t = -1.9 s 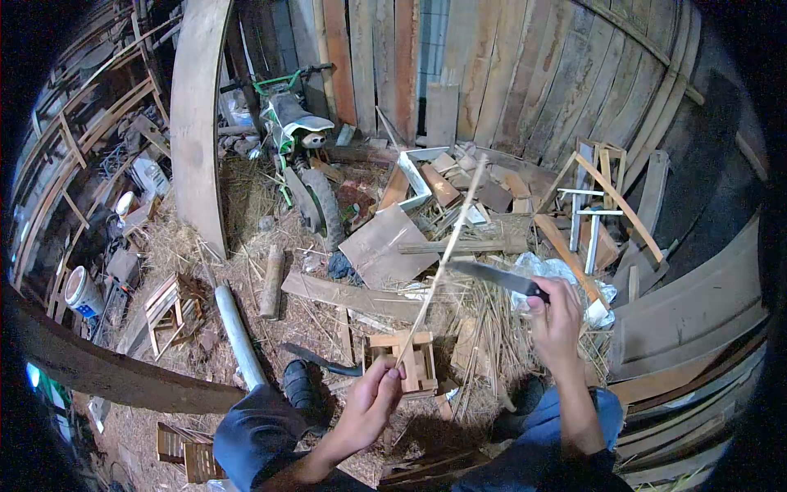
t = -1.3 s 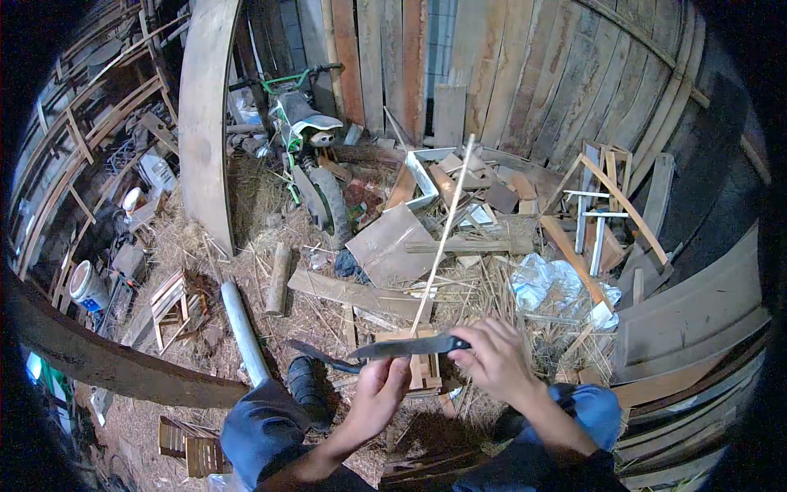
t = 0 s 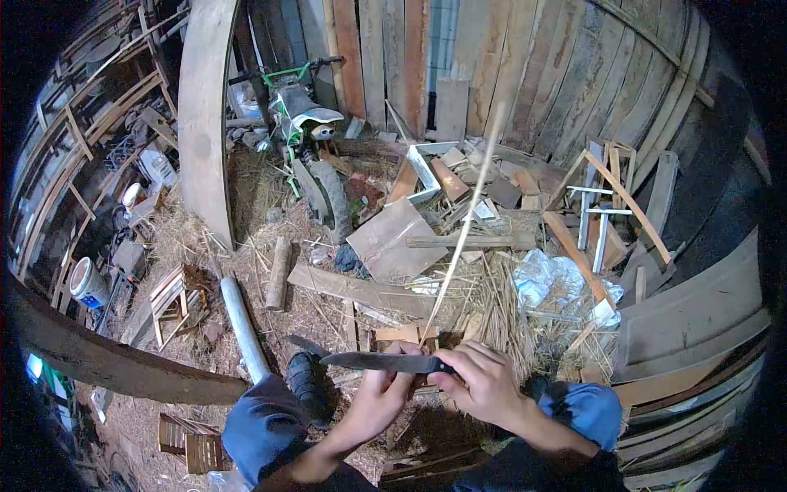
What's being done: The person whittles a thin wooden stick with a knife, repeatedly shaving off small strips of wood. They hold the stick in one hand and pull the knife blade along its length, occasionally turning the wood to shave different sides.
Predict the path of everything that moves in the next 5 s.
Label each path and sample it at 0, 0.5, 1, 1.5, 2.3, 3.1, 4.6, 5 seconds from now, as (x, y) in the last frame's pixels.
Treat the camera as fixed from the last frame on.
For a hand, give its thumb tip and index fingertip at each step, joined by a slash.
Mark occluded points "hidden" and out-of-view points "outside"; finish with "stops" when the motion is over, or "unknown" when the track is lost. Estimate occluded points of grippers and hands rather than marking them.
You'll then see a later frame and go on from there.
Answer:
thin wooden stick: (465, 234) (481, 241) (460, 252) (400, 263) (460, 299) (409, 270) (466, 232) (469, 232)
black-handled knife: (396, 363) (399, 359) (486, 293) (446, 320) (431, 346) (431, 343) (441, 317) (441, 313)
left hand: (414, 358)/(418, 354) (416, 361)/(426, 361) (406, 360)/(413, 372) (394, 346)/(406, 335) (412, 377)/(420, 373) (393, 362)/(401, 359) (413, 351)/(427, 340) (412, 355)/(427, 346)
right hand: (432, 375)/(442, 352) (441, 368)/(450, 344) (519, 309)/(528, 297) (474, 338)/(489, 318) (469, 356)/(483, 333) (465, 356)/(478, 340) (471, 337)/(483, 321) (470, 334)/(484, 320)

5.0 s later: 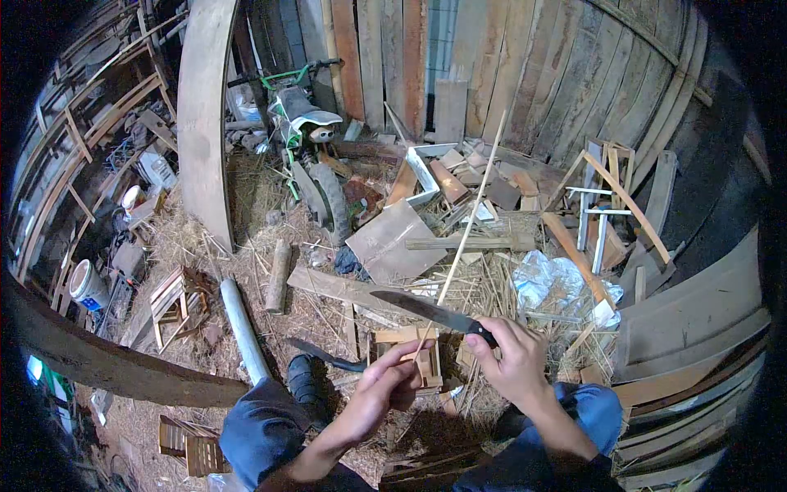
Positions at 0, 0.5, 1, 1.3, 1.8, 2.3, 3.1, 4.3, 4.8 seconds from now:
thin wooden stick: (467, 234) (448, 232) (486, 236) (478, 243) (466, 266) (479, 220) (490, 278) (444, 225) (427, 234)
black-handled knife: (440, 315) (397, 355) (399, 375) (408, 371) (518, 270) (392, 373) (479, 299) (417, 331) (412, 345)
left hand: (411, 357)/(427, 348) (411, 365)/(419, 366) (415, 376)/(421, 370) (414, 374)/(421, 368) (401, 384)/(411, 385) (414, 376)/(421, 370) (404, 402)/(408, 400) (409, 358)/(421, 357) (404, 363)/(418, 357)
right hand: (469, 335)/(483, 321) (435, 368)/(448, 349) (439, 380)/(454, 355) (449, 372)/(462, 350) (528, 304)/(542, 296) (432, 379)/(447, 357) (505, 318)/(523, 304) (449, 348)/(466, 327) (447, 359)/(463, 342)

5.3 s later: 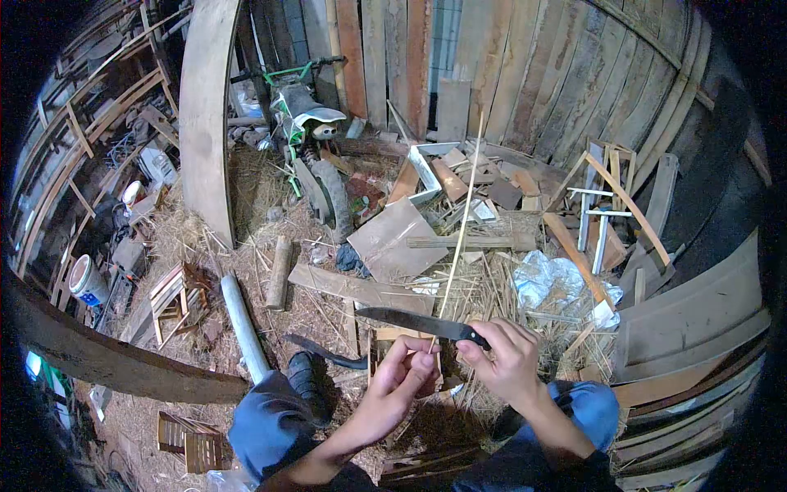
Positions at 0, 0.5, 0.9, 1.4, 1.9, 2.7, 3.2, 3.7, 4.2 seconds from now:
thin wooden stick: (464, 230) (457, 237) (486, 231) (481, 240) (389, 238) (439, 244) (445, 258) (388, 284) (442, 293)
black-handled knife: (428, 325) (398, 360) (398, 371) (473, 308) (420, 334) (398, 359) (470, 302) (424, 331) (405, 354)
left hand: (431, 354)/(437, 349) (416, 364)/(421, 355) (415, 375)/(418, 361) (406, 382)/(415, 364) (405, 363)/(413, 344) (410, 363)/(420, 362) (394, 375)/(404, 373) (384, 353)/(389, 340) (414, 363)/(429, 377)
right hand: (458, 342)/(475, 326) (437, 370)/(453, 350) (437, 376)/(455, 352) (495, 326)/(516, 309) (455, 348)/(480, 326) (438, 368)/(452, 343) (485, 331)/(502, 313) (458, 344)/(477, 324) (445, 360)/(460, 340)

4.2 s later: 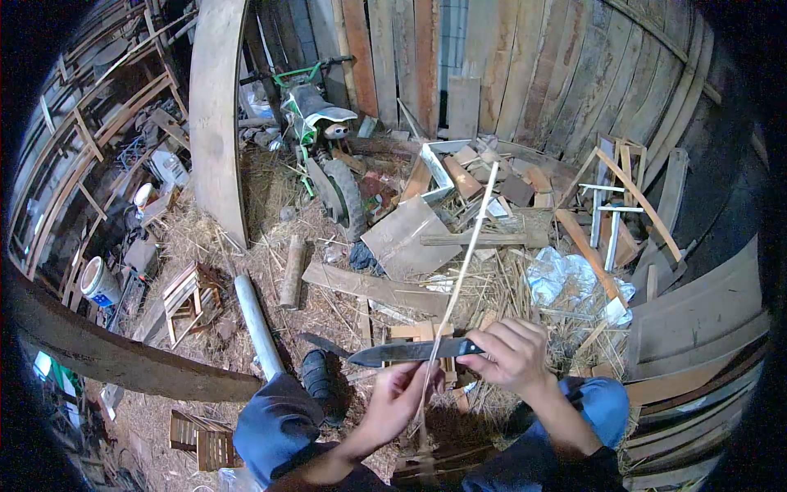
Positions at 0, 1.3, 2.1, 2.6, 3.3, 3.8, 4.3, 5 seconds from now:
thin wooden stick: (457, 289) (395, 285) (452, 293) (446, 301) (389, 308) (399, 311) (417, 305) (430, 277)
black-handled knife: (421, 351) (465, 311) (477, 319) (430, 320) (499, 280) (468, 291) (484, 285) (453, 305)
left hand: (430, 359)/(444, 373) (387, 338)/(396, 324) (427, 345)/(439, 332) (424, 348)/(432, 340) (368, 359)/(380, 357) (391, 340)/(404, 328) (408, 335)/(422, 327) (414, 335)/(422, 334)
right hand: (460, 356)/(475, 336) (490, 330)/(503, 317) (481, 319)/(483, 325) (455, 337)/(467, 323) (524, 296)/(531, 289) (486, 305)/(499, 302) (501, 296)/(512, 301) (479, 321)/(489, 316)

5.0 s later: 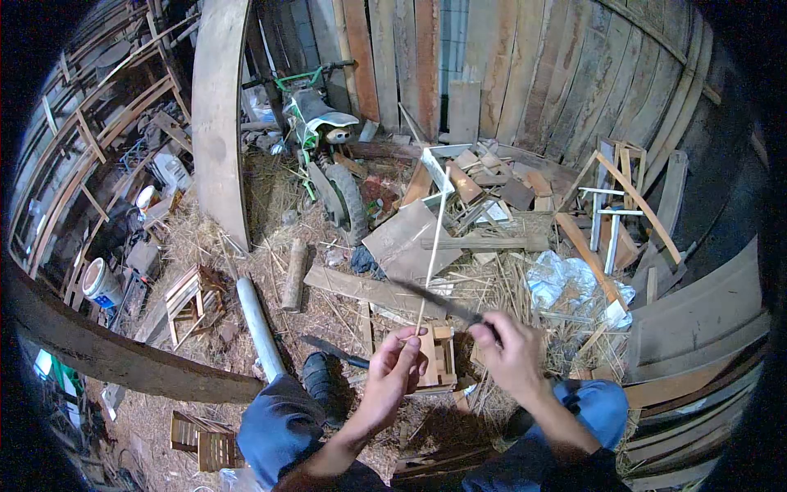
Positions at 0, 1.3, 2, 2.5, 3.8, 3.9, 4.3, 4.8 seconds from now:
thin wooden stick: (429, 280) (535, 263) (504, 252) (476, 251) (494, 246) (489, 245) (409, 263) (468, 257)
black-handled knife: (451, 307) (503, 275) (481, 327) (422, 359) (473, 333) (468, 336) (441, 351) (426, 370)
left hand: (414, 337)/(421, 336) (443, 361)/(454, 361) (443, 357)/(455, 343) (433, 363)/(451, 366) (428, 386)/(443, 361) (430, 385)/(444, 362) (429, 365)/(442, 361) (436, 377)/(442, 374)
right hand: (477, 323)/(487, 318) (500, 308)/(500, 320) (469, 333)/(471, 327) (456, 366)/(464, 342) (504, 340)/(518, 321) (501, 343)/(516, 325) (479, 355)/(491, 338) (464, 367)/(474, 349)

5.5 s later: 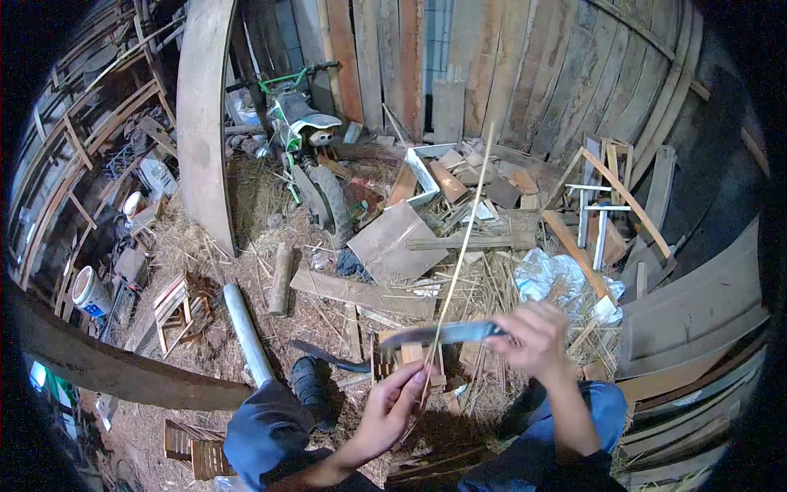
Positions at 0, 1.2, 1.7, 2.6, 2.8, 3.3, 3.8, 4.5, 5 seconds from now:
thin wooden stick: (460, 262) (451, 320) (441, 314) (420, 284) (431, 276) (450, 267) (480, 270) (458, 272) (413, 267)
black-handled knife: (453, 333) (405, 372) (427, 353) (415, 352) (431, 328) (412, 343) (396, 367) (412, 358) (458, 318)
left hand: (420, 374)/(436, 373) (425, 378)/(435, 377) (414, 368)/(424, 365) (404, 361)/(410, 359) (413, 355)/(424, 339) (413, 358)/(428, 358) (414, 370)/(414, 364) (409, 367)/(413, 374) (382, 363)/(392, 353)
right hand: (487, 336)/(500, 320) (442, 371)/(455, 351) (470, 347)/(482, 333) (453, 361)/(460, 344) (461, 345)/(472, 328) (452, 355)/(462, 339) (432, 376)/(446, 354) (451, 361)/(470, 340) (479, 335)/(493, 319)

